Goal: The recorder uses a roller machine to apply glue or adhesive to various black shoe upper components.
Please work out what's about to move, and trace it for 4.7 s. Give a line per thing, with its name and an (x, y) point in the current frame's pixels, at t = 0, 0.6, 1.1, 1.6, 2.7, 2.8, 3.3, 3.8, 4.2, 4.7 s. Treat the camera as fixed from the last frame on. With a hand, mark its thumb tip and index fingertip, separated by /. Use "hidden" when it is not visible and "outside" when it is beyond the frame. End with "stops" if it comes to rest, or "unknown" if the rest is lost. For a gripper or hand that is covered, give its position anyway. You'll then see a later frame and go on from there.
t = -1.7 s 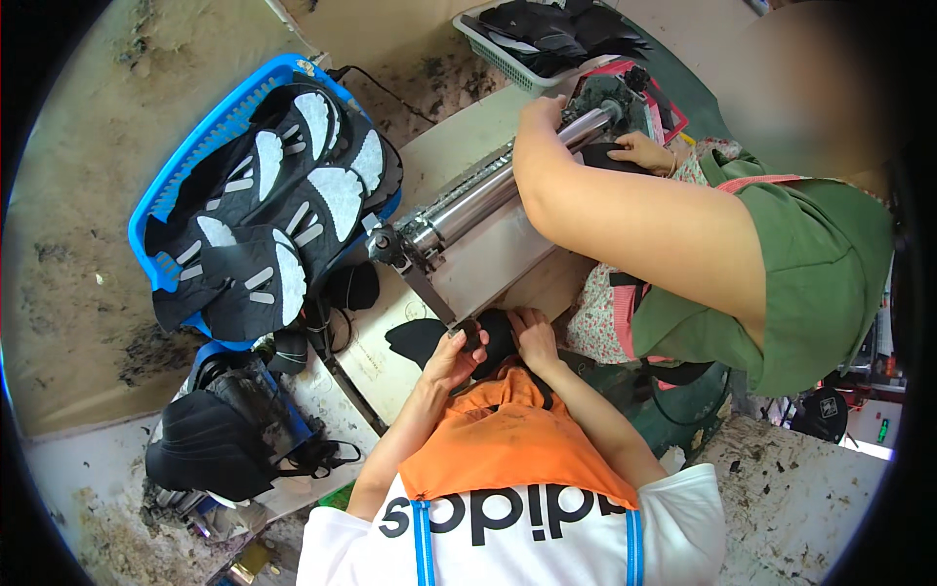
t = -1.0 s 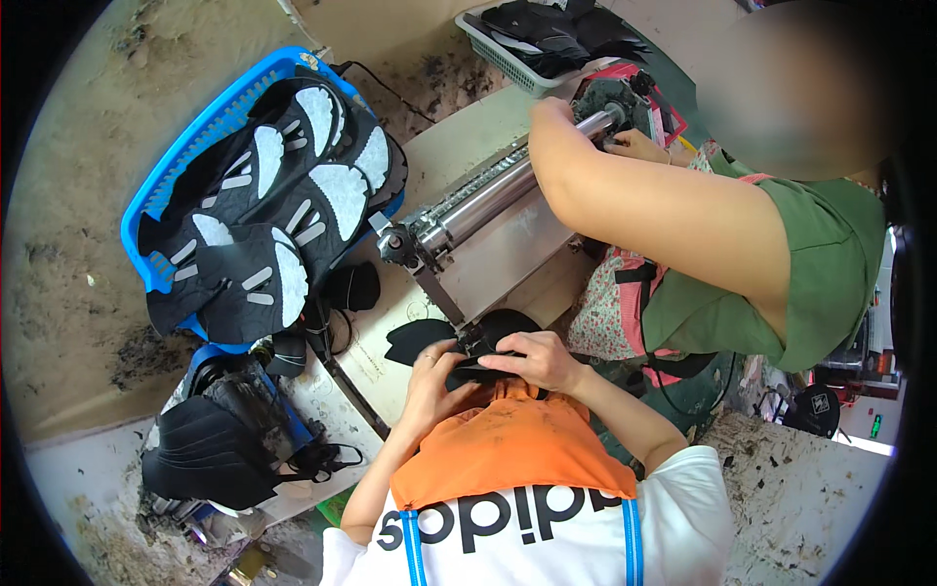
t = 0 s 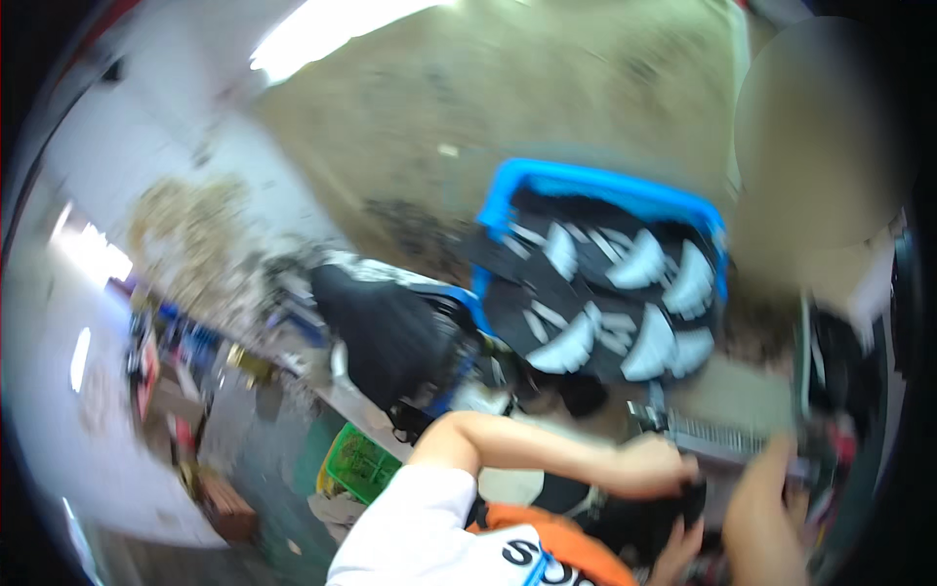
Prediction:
bunch of black toe cap pieces: (651, 516) (672, 522) (640, 552) (658, 504) (720, 405) (718, 380) (552, 401) (507, 448) stops
bunch of black toe cap pieces: hidden hidden hidden (588, 522) (588, 522) (588, 522) (588, 522) (587, 528) (634, 530) (627, 551)
left hand: (672, 492)/(681, 474) (679, 414)/(687, 412) (710, 395)/(722, 385) (678, 406)/(680, 407) (714, 394)/(723, 381) (697, 374)/(707, 369) (517, 406)/(520, 403) (522, 526)/(537, 509) (654, 509)/(651, 512) (654, 491)/(653, 486)
right hand: (675, 518)/(689, 502) (692, 528)/(702, 519) (669, 554)/(687, 524) (686, 525)/(690, 520) (589, 532)/(618, 512) (589, 531)/(616, 511) (600, 533)/(613, 519) (606, 555)/(605, 546) (651, 539)/(660, 533) (640, 563)/(646, 555)

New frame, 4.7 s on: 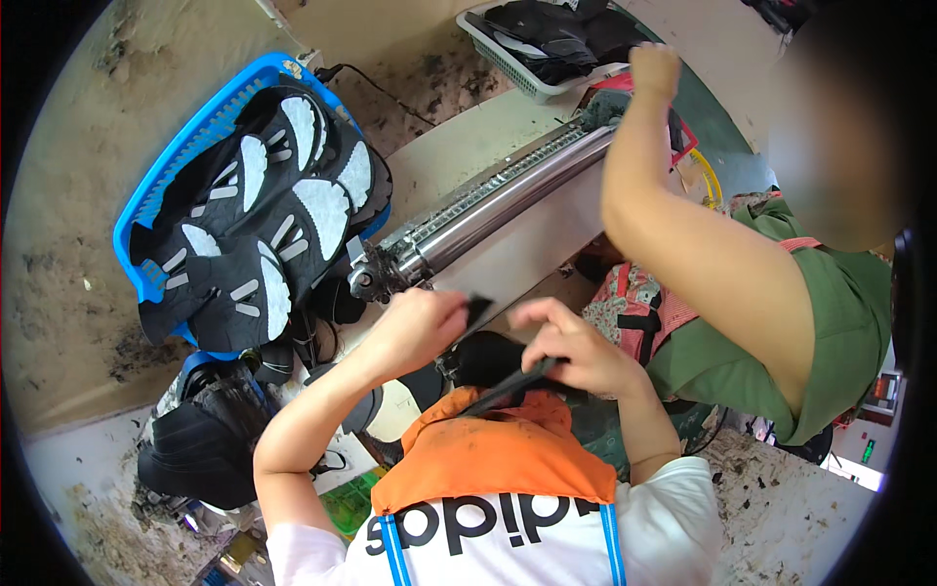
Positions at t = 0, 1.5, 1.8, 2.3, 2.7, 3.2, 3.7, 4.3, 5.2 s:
bunch of black toe cap pieces: (505, 385) (532, 306) (511, 264) (449, 169) (380, 154) (354, 400) (354, 400) hidden hidden
black toe cap piece: (486, 356) (486, 356) (486, 356) (486, 356) (473, 358) (520, 307) (451, 175) (346, 387) hidden
stack of black toe cap pieces: (423, 384) (423, 384) (423, 384) (423, 384) (423, 384) (423, 384) (423, 384) (435, 363) (448, 397)
left hand: (463, 311)/(461, 305) (450, 209)/(446, 199) (436, 179)/(439, 173) (437, 197)/(442, 195) (345, 175)/(320, 112) (332, 365)/(326, 351) (429, 163)/(429, 142) (381, 410)/(378, 393) (444, 403)/(454, 379)
right hand: (536, 377)/(530, 369) (557, 288)/(554, 268) (545, 270)/(538, 255) (553, 268)/(560, 256) (496, 356)/(493, 336) (558, 307)/(558, 287) (468, 376)/(471, 352) (469, 357)/(463, 333) (488, 369)/(469, 349)

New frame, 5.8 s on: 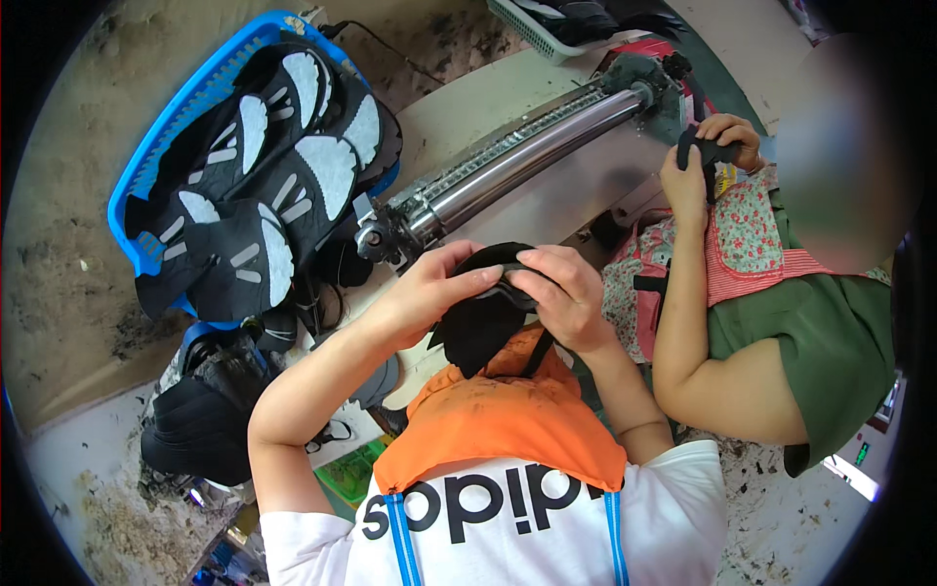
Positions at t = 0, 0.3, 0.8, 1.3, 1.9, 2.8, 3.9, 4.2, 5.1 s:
stack of black toe cap pieces: (486, 305) (500, 274) (506, 293) (534, 237) (534, 243) (531, 246) (520, 275) (546, 303) (537, 257)
small bunch of black toe cap pieces: hidden hidden (453, 321) (426, 328) stops
left hand: (491, 261)/(503, 265) (442, 330)/(423, 323) (448, 328)/(440, 315) (415, 161)/(423, 158) (399, 82)/(414, 74) (429, 147)/(429, 144) (414, 104)/(429, 80) (481, 177)/(474, 169) (439, 114)/(451, 109)
right hand: (525, 284)/(516, 273) (554, 285)/(556, 270) (555, 277)/(552, 258) (569, 242)/(566, 224) (580, 261)/(564, 241) (572, 154)/(562, 146) (551, 74)/(555, 73) (549, 70)/(552, 69) (559, 83)/(566, 83)

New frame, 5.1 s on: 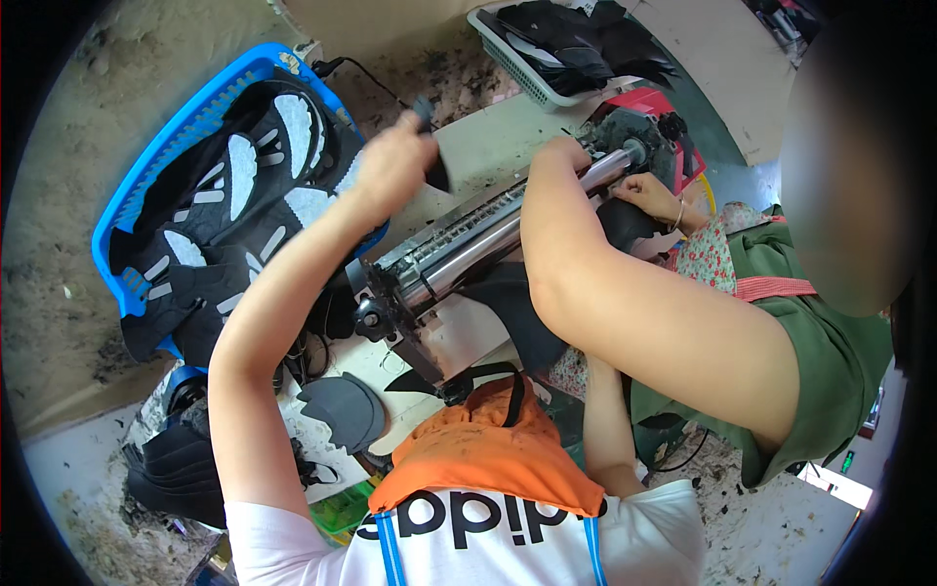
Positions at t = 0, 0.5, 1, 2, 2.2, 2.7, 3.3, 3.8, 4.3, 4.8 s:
stack of black toe cap pieces: (512, 305) (519, 306) (415, 178) hidden hidden hidden hidden hidden hidden hidden
small bunch of black toe cap pieces: (410, 382) (410, 382) (413, 385) (469, 436) (465, 415) (474, 404) (509, 307) (477, 229) (259, 261) hidden
left hand: (418, 171)/(430, 165) (407, 154)/(410, 155) (384, 184)/(383, 136) (404, 443)/(402, 412) (458, 417)/(453, 374) (456, 365)/(457, 348) (465, 230)/(467, 220) (451, 230)/(445, 216) (258, 312)/(251, 299) (360, 443)/(357, 428)
right hand: (533, 129)/(540, 129) (534, 190)/(537, 189) (463, 383)/(467, 362) (478, 415)/(461, 409) (489, 395)/(463, 385) (505, 386)/(510, 378) (566, 306)/(580, 274) (559, 311)/(564, 292) (480, 419)/(480, 416) (476, 420)/(483, 409)

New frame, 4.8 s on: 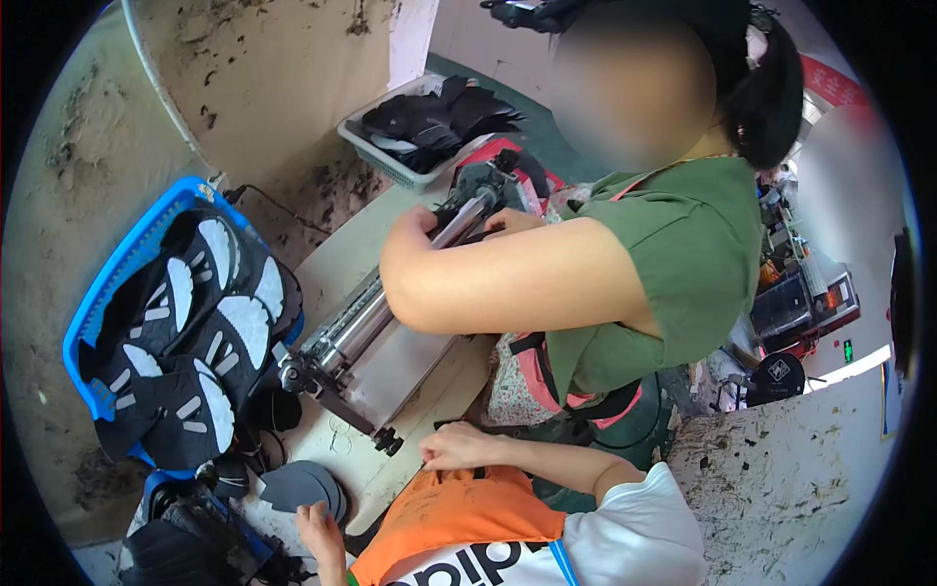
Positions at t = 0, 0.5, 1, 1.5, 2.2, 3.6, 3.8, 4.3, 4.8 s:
pile of grey glued toe caps: (303, 488) (303, 488) (303, 488) (313, 503) (299, 457) (311, 429) stops
black shoe upper with white toe: (176, 410) (176, 410) (176, 410) (176, 410) (176, 410) (181, 427) (245, 476) (302, 501) (302, 501)
left hand: (333, 520)/(325, 505) (364, 491)/(356, 489) (371, 547)/(369, 542) (353, 541)/(353, 536) (332, 542)/(335, 539) (213, 457)/(203, 438) (288, 518)/(281, 503) (365, 511)/(366, 499) (371, 514)/(371, 513)
right hand: (427, 467)/(432, 457) (369, 486)/(362, 481) (363, 512)/(354, 499) (317, 494)/(317, 462) (320, 462)/(314, 430) (370, 466)/(381, 464) (379, 463)/(390, 463) (365, 511)/(392, 510) (381, 503)/(402, 495)

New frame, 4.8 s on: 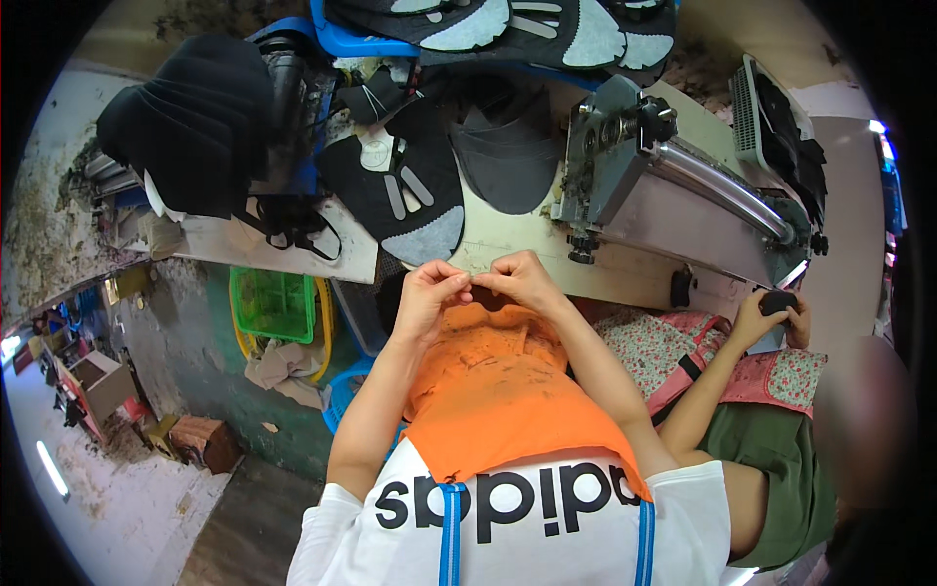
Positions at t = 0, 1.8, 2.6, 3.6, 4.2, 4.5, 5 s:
black shoe upper with white toe: (447, 25) (447, 25) (447, 25) (385, 39) (400, 188) stops
black toe cap piece: hidden (480, 243) (426, 236) (428, 238) hidden hidden hidden
black toe cap piece: hidden hidden hidden (512, 163) (497, 208) (447, 246) (423, 245)
left hand: (463, 274)/(463, 273) (439, 248)/(461, 247) (389, 242)/(380, 250) (374, 92)/(383, 75) (453, 266)/(460, 262) (394, 238)/(393, 231) (389, 230)/(379, 214)
right hand: (477, 276)/(499, 292) (511, 249)/(509, 240) (457, 219)/(470, 220) (490, 198)/(495, 167) (505, 214)/(499, 196) (463, 219)/(467, 215) (450, 224)/(461, 228)

